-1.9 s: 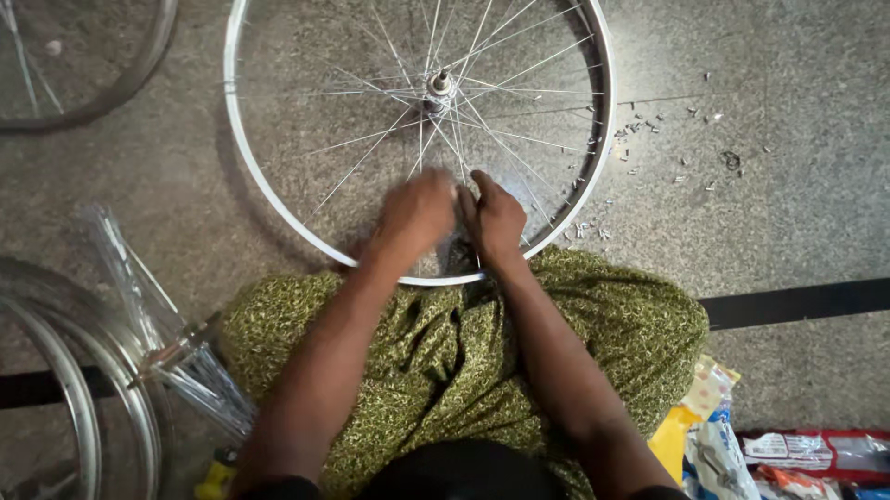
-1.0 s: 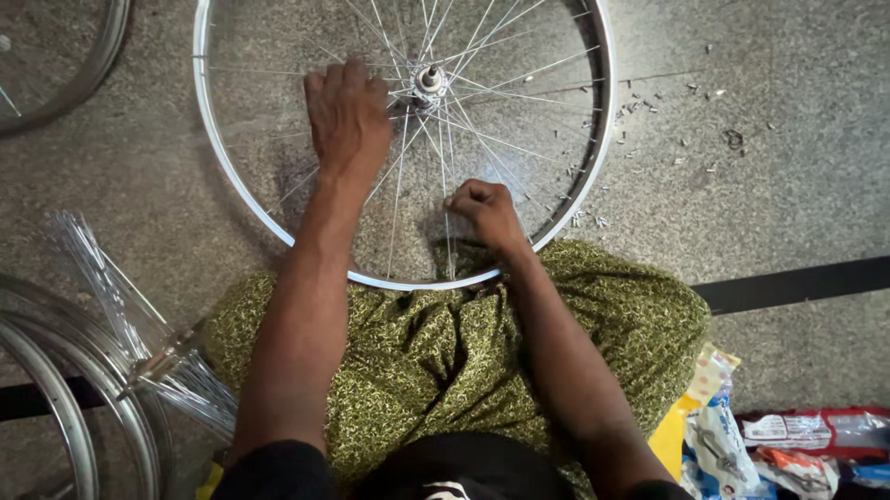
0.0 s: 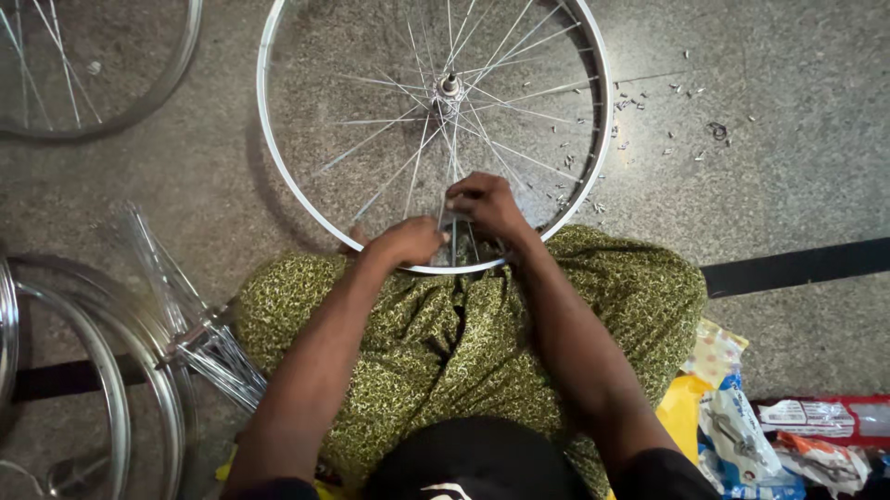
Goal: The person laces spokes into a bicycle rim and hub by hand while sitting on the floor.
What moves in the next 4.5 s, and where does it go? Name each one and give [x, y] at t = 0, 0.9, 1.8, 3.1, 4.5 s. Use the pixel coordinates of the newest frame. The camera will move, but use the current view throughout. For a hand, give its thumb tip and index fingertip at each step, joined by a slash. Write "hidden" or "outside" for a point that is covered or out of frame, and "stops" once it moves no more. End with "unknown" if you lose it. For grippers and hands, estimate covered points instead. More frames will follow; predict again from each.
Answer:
silver bicycle wheel with hub and partly laced spokes: [442, 92] [412, 81] [389, 98] [377, 91] [379, 85]
left hand: [446, 240]/[433, 250] [496, 205]/[488, 199] [491, 196]/[482, 191] [490, 206]/[481, 204] [492, 204]/[481, 208]
right hand: [454, 201]/[452, 196] [556, 236]/[553, 216] [499, 230]/[502, 226] [490, 227]/[491, 225] [493, 226]/[492, 222]

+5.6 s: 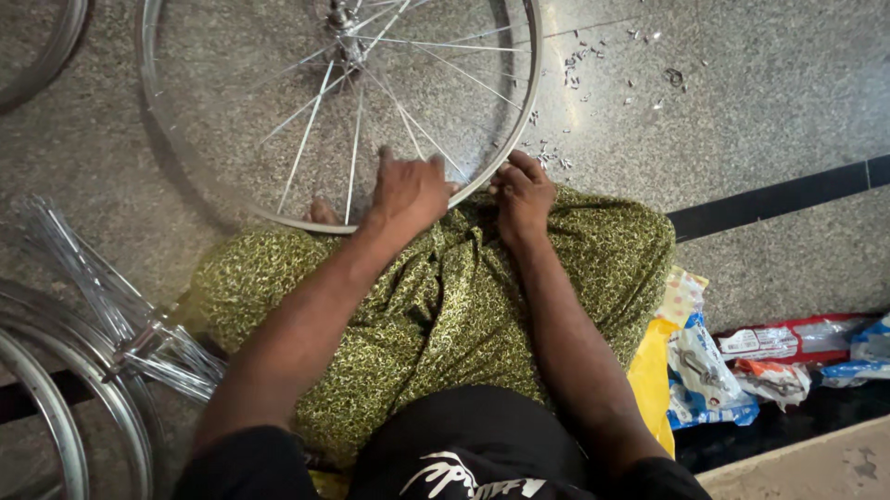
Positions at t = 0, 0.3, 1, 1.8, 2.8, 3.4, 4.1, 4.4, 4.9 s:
silver bicycle wheel with hub and partly laced spokes: [345, 47] [338, 41] [337, 33] [347, 39] [346, 45] [344, 34] [348, 38] [353, 30] [351, 42]
left hand: [457, 182]/[435, 177] [455, 168]/[449, 169] [465, 156]/[452, 162] [470, 159]/[466, 162] [469, 165]/[458, 174] [469, 162]/[459, 170] [464, 155]/[466, 146] [342, 101]/[321, 85] [344, 82]/[333, 59]
right hand: [504, 165]/[505, 155] [484, 175]/[483, 168] [500, 176]/[500, 169] [477, 188]/[480, 183] [470, 190]/[477, 188] [475, 179]/[478, 179] [483, 174]/[489, 171] [534, 149]/[537, 141] [412, 139]/[419, 135]

